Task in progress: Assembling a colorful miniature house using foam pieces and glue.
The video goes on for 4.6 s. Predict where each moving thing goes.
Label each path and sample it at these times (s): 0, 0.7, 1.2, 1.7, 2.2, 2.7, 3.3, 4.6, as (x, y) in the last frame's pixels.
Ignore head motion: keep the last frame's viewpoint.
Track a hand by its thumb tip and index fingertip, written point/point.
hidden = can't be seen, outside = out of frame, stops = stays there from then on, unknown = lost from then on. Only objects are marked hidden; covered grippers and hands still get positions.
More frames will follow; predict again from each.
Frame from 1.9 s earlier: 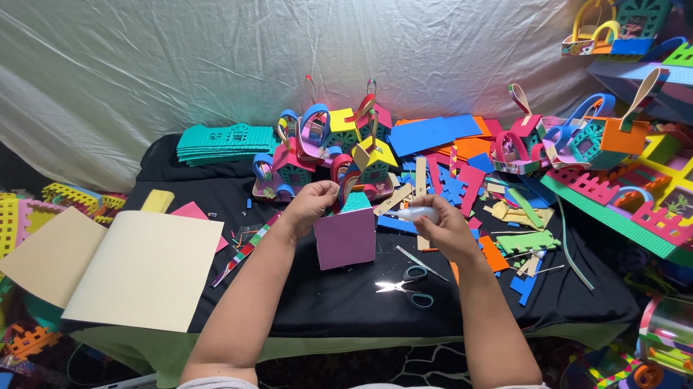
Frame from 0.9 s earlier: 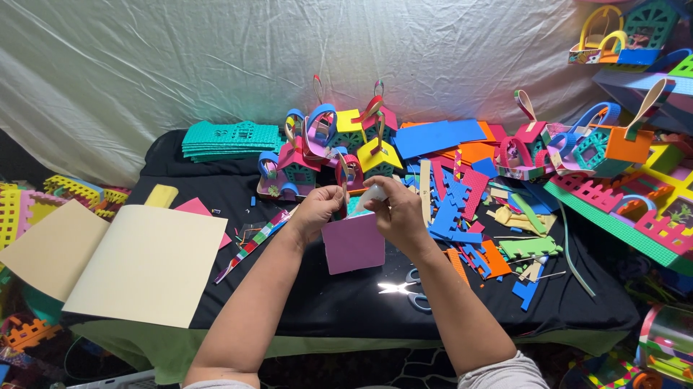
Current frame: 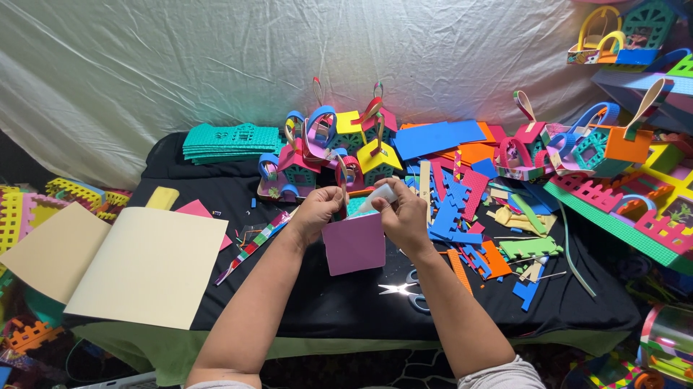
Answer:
small white glue bottle: (379, 198) (382, 199) (388, 198) (387, 198) (388, 199) (418, 194) (429, 230) hidden
printed red and blue cardboard strip: (343, 188) (351, 193) (354, 195) (360, 194) (365, 193) (376, 193) (383, 197) (374, 222)
left hand: (345, 189)/(346, 203) (349, 193)/(354, 203) (349, 195)/(355, 205) (355, 198)/(360, 210) (356, 202)/(360, 214) (357, 202)/(360, 213) (354, 205)/(356, 208) (361, 244)/(359, 208)
right hand: (371, 198)/(375, 184) (372, 200)/(376, 185) (380, 200)/(382, 187) (376, 200)/(379, 185) (377, 201)/(379, 186) (414, 191)/(418, 179) (426, 224)/(430, 217) (367, 226)/(367, 215)

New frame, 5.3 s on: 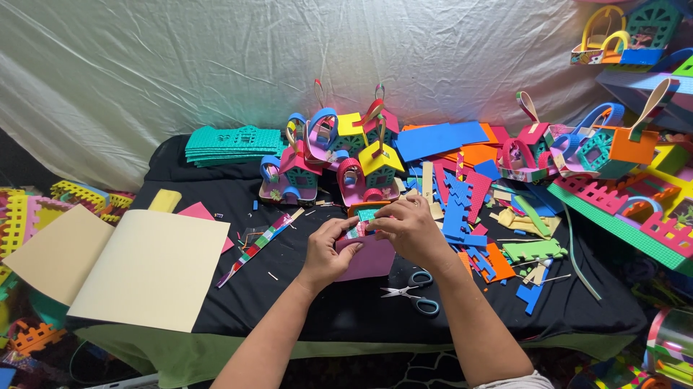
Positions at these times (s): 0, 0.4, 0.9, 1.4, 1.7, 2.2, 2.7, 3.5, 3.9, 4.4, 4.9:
teal foam house with orange roof and pink base: (366, 238) (367, 238) (367, 237) (371, 232) (372, 232) (373, 232) (372, 231) (356, 226) (346, 200) (358, 212) (363, 211)
scissors with blue-gray handles: (412, 292) (412, 292) (412, 292) (412, 292) (412, 292) (412, 292) (412, 292) (412, 292) (412, 292) (417, 293) (436, 251)
printed red and blue cardboard strip: hidden hidden (383, 224) (398, 232) (399, 232) (406, 230) (401, 223) (384, 204) (363, 174) (377, 195) (392, 198)
left hand: (362, 244)/(359, 217) (363, 244)/(359, 219) (361, 244)/(365, 228) (367, 262)/(371, 243) (365, 257)/(372, 242) (367, 255)/(378, 243) (365, 249)/(374, 234) (348, 237)/(350, 220) (333, 211)/(330, 196) (345, 221)/(343, 204) (358, 230)/(355, 217)
right hand: (374, 228)/(369, 224) (374, 229)/(371, 226) (369, 244)/(366, 229) (393, 247)/(427, 196) (398, 244)/(431, 196) (414, 239)/(440, 197) (432, 265)/(431, 261) (523, 243)/(519, 239) (456, 236)/(457, 230) (431, 307)/(419, 278) (425, 257)/(431, 232)

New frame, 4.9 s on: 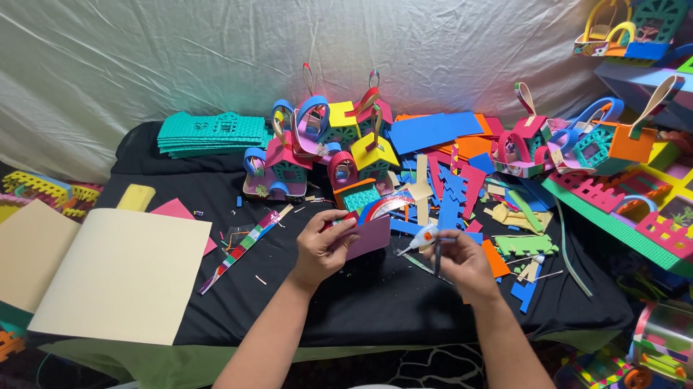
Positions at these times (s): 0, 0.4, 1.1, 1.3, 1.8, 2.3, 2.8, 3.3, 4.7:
teal foam house with orange roof and pink base: (363, 214) (368, 218) (361, 227) (363, 227) (362, 227) (361, 227) (364, 227) (363, 226) (373, 225)
scissors with blue-gray handles: (437, 254) (416, 214) (394, 214) (406, 217) (385, 249) (382, 248) (384, 247) (384, 244) (428, 262)
printed red and blue cardboard strip: (394, 200) (395, 199) (364, 197) (366, 196) (364, 192) (366, 192) (373, 194) (374, 192) (394, 284)
left hand: (357, 234)/(355, 221) (364, 240)/(364, 228) (359, 215)/(363, 209) (357, 211)/(361, 211) (358, 209)/(363, 212) (359, 209)/(365, 211) (361, 210)/(366, 212) (363, 207)/(368, 211) (373, 242)/(363, 226)
right hand: (426, 260)/(432, 234) (400, 216)/(416, 198) (372, 222)/(378, 195) (389, 222)/(397, 193) (383, 267)/(393, 245) (379, 258)/(386, 243) (381, 254)/(386, 240) (380, 251)/(385, 238) (431, 277)/(440, 257)

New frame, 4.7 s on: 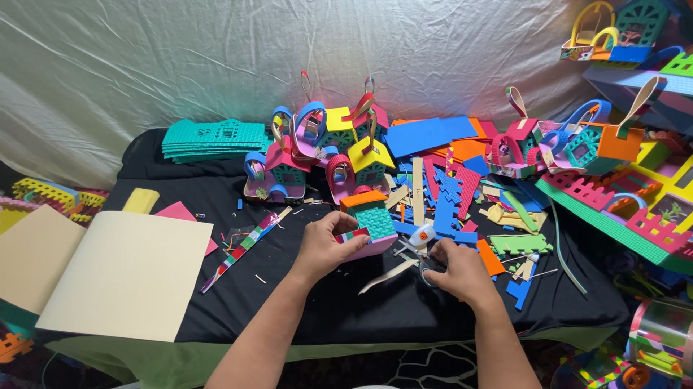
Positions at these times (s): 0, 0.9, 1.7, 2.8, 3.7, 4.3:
teal foam house with orange roof and pink base: (367, 224) (360, 267) (341, 229) (345, 221) (339, 216) (337, 215)
scissors with blue-gray handles: (422, 260) hidden hidden (419, 272) (427, 275) (425, 267)
left hand: (366, 239)/(357, 224) (365, 310)/(332, 240) (280, 248)/(289, 227) (345, 247)/(356, 226) (348, 245)/(347, 217) (347, 243)/(341, 228)
right hand: (425, 275)/(434, 256) (384, 282)/(375, 230) (361, 231)/(356, 198) (411, 249)/(406, 239) (447, 287)/(437, 264) (425, 280)/(425, 249)

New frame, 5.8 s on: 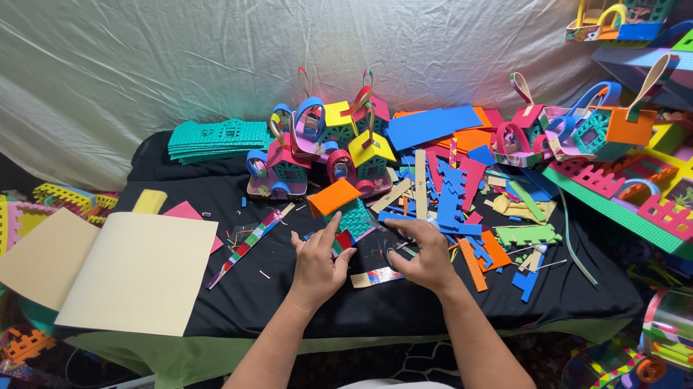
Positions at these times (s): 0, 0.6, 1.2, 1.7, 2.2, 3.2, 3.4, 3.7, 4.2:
scissors with blue-gray handles: (398, 247) (381, 239) (374, 240) (394, 229) (400, 239) (382, 259) stops
left hand: (351, 249)/(340, 217) (359, 258)/(343, 225) (362, 261)/(349, 228) (362, 266)/(358, 230) (362, 263)/(359, 231) (357, 247)/(356, 227) (357, 248)/(355, 227) (357, 249)/(352, 224) (357, 249)/(357, 229)
right hand: (391, 250)/(386, 222) (371, 252)/(383, 205) (370, 250)/(384, 195) (389, 247)/(393, 188) (393, 259)/(403, 195) (389, 275)/(385, 252) (391, 273)/(386, 248) (392, 271)/(384, 247) (388, 272)/(380, 251)

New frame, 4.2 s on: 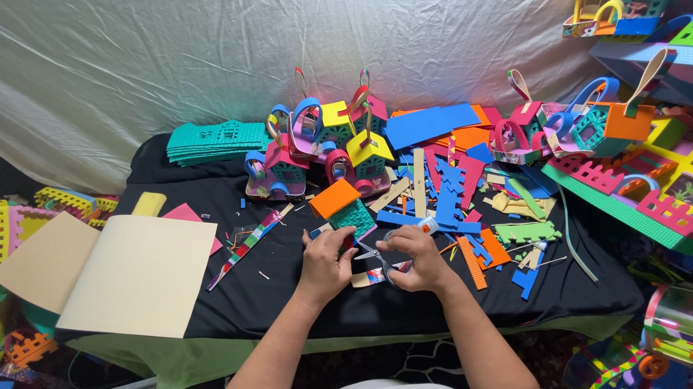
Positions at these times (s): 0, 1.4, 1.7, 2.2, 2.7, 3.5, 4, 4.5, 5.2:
scissors with blue-gray handles: (378, 255) (379, 241) (377, 243) (380, 245) (390, 237) (376, 252) stops
left hand: (355, 248)/(355, 229) (355, 249)/(349, 237) (354, 249)/(350, 230) (359, 255)/(356, 241) (356, 250)/(362, 240) (339, 241)/(348, 241) (341, 241)/(352, 239) (345, 241)/(351, 242) (337, 240)/(349, 242)
right hand: (386, 271)/(378, 250) (388, 253)/(375, 238) (386, 256)/(371, 238) (388, 258)/(375, 237) (385, 251)/(385, 226) (383, 266)/(373, 246) stops

